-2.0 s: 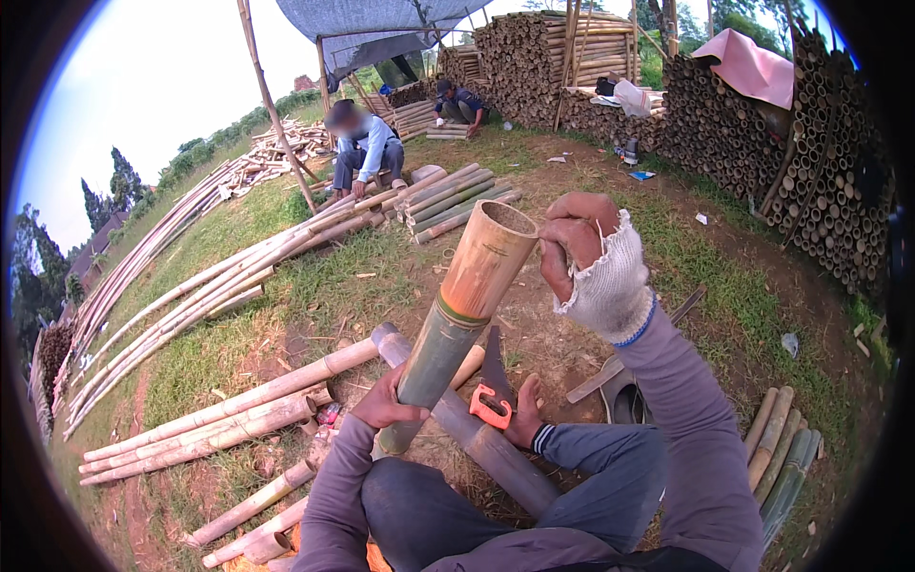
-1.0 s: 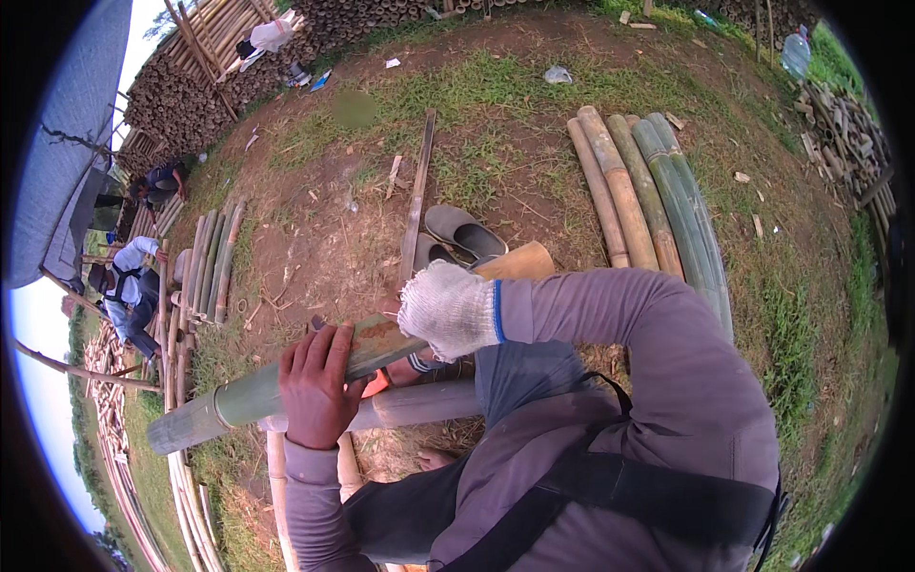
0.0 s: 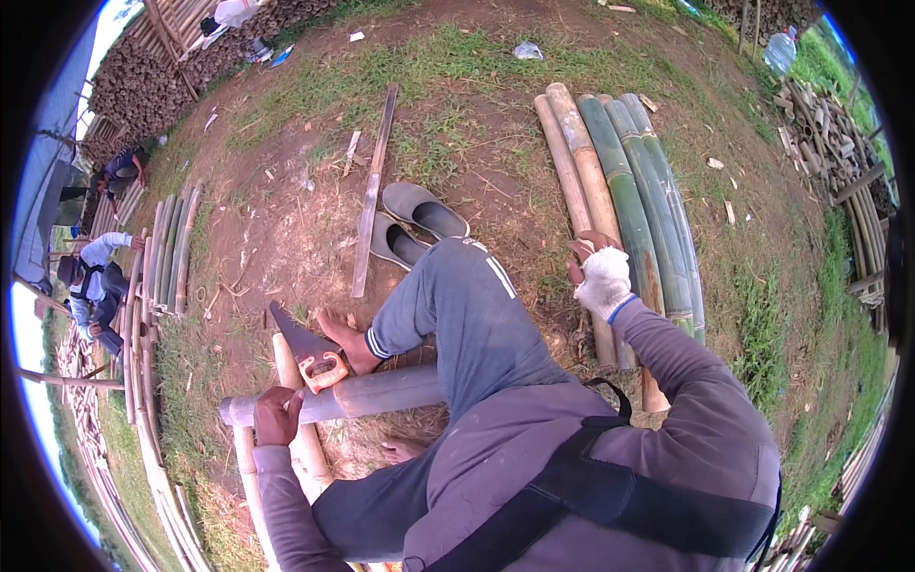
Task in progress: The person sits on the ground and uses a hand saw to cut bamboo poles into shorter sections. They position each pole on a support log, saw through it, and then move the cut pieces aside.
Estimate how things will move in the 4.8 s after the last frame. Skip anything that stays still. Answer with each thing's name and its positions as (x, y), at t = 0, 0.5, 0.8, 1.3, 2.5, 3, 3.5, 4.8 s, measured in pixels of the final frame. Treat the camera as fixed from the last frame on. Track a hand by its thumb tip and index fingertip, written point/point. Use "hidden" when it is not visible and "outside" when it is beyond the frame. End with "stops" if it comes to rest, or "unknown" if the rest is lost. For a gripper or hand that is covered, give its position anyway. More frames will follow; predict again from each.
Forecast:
long mottled tan bamboo pole: outside outside outside outside outside (281, 565) (238, 496) outside
left hand: (298, 400)/(293, 390) (560, 500)/(558, 436) (533, 461)/(505, 390) (427, 455)/(362, 383) (307, 520)/(293, 516) (320, 482)/(294, 480) (273, 442)/(257, 438) (280, 456)/(286, 440)
right hand: (571, 272)/(573, 250) (363, 353)/(338, 330) (335, 358)/(311, 334) (405, 318)/(396, 308) (401, 332)/(391, 315) (391, 341)/(386, 320) (392, 342)/(388, 326) (278, 262)/(266, 237)

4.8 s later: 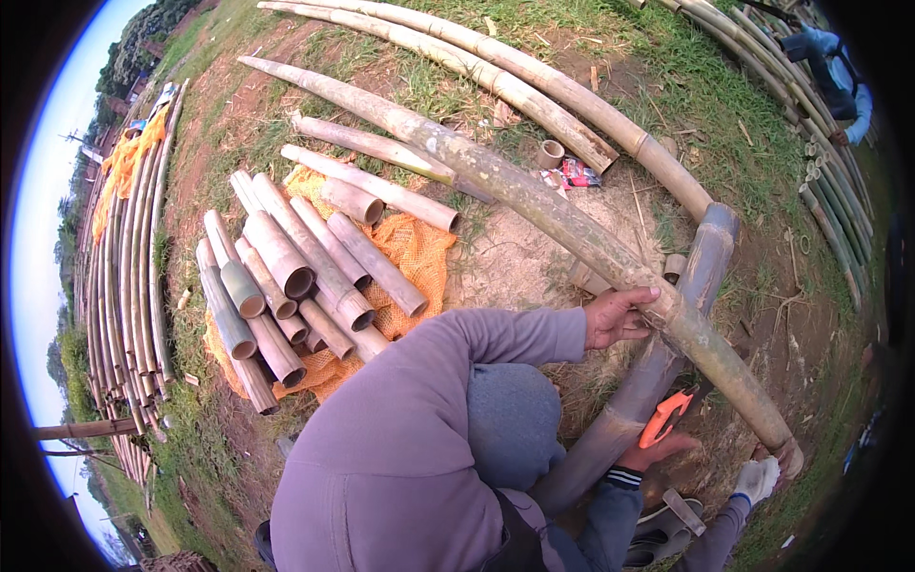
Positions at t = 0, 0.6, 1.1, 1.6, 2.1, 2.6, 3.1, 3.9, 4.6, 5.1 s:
long mottled tan bamboo pole: (522, 193) (623, 253) (592, 229) (671, 300) (626, 253) (640, 269) (664, 291) (691, 327) (667, 310) (697, 340)
hand saw with an orange handle: (678, 400) (678, 400) (678, 400) (678, 400) (678, 400) (678, 400) (678, 400) (678, 400) (678, 443) (615, 484)
flat bamboo measuring strip: (685, 513) (685, 513) (685, 513) (685, 513) (695, 526) (733, 536) (752, 465) (766, 427) (764, 403) (752, 373)
left hand: (654, 287)/(657, 292) (600, 287)/(612, 270) (556, 231)/(586, 203) (657, 324)/(698, 301) (598, 269)/(639, 242) (601, 267)/(639, 239) (617, 307)/(657, 280) (695, 373)/(710, 361) (705, 338)/(712, 323) (713, 324)/(725, 315)
right hand: (755, 449)/(775, 452) (587, 524)/(621, 516) (597, 512)/(620, 512) (599, 509)/(620, 510) (681, 492)/(676, 487) (688, 521)/(674, 513) (699, 421)/(686, 424) (698, 377)/(682, 378) (641, 468)/(653, 473) (558, 542)/(585, 527)

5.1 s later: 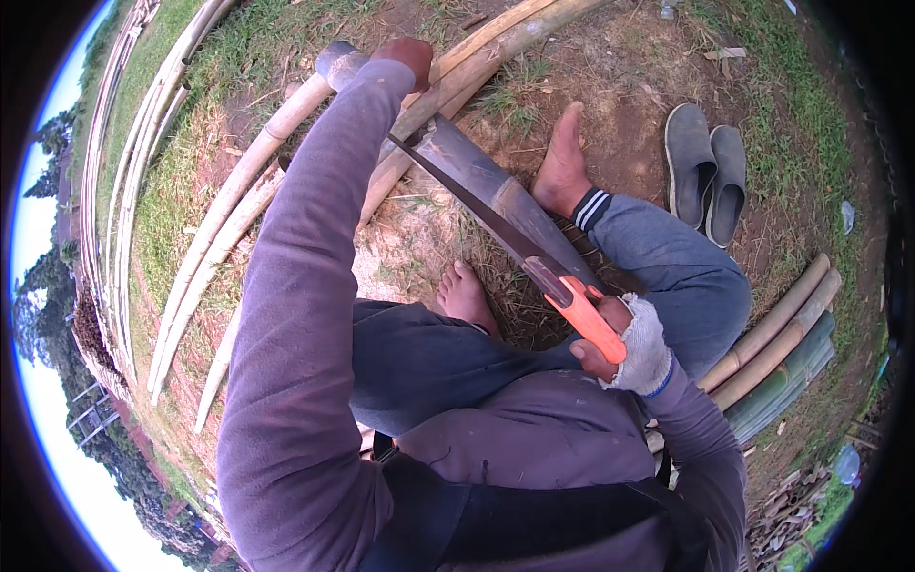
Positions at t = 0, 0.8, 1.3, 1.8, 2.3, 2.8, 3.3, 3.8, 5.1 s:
long mottled tan bamboo pole: (407, 122) (404, 123) (409, 119) (411, 118) (403, 123) (392, 139) (476, 78) (439, 76) (411, 93)
hand saw with an orange handle: (526, 260) (476, 204) (452, 173) (442, 151) (435, 155) (582, 207) (648, 170) (721, 184) (714, 177)
flat bamboo measuring strip: (497, 27) (489, 33) (490, 32) (502, 25) (502, 23) (663, 28) (740, 119) stops
left hand: (419, 86)/(417, 67) (423, 89)/(414, 69) (425, 89)/(416, 69) (422, 91)/(413, 71) (426, 87)/(411, 65) (605, 90)/(564, 52) (498, 62)/(495, 55) (451, 132)/(456, 108) (415, 158)/(417, 134)
right hand: (572, 353)/(579, 307) (493, 282)/(508, 255) (480, 252)/(506, 240) (476, 224)/(496, 209) (465, 235)/(493, 219) (577, 297)/(594, 282) (602, 243)/(617, 249) (676, 226)/(696, 202) (668, 227)/(689, 198)

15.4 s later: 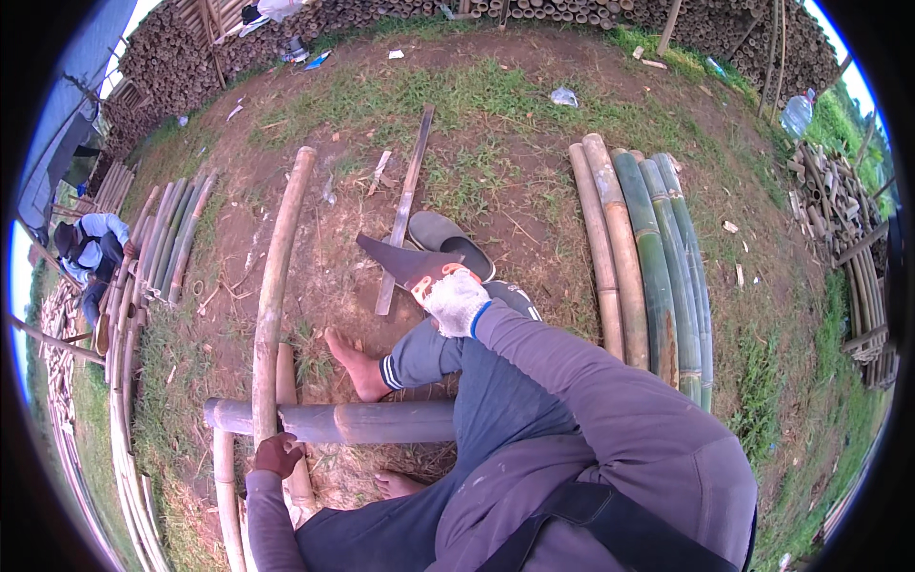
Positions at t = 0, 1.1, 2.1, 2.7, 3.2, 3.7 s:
long mottled tan bamboo pole: (266, 426) (266, 428) (267, 431) (277, 503) (291, 519) (290, 514)
hand saw with an orange handle: (409, 266) (410, 268) (412, 266) (395, 262) (311, 338) (300, 340)
left hand: (303, 449)/(292, 438) (302, 447)/(291, 437) (304, 448)/(293, 437) (285, 521)/(254, 519) (309, 542)/(271, 530) (304, 533)/(279, 524)
right hand: (447, 322)/(435, 299) (443, 323)/(452, 306) (445, 321)/(451, 302) (426, 288)/(439, 280) (349, 359)/(352, 348) (342, 364)/(344, 353)

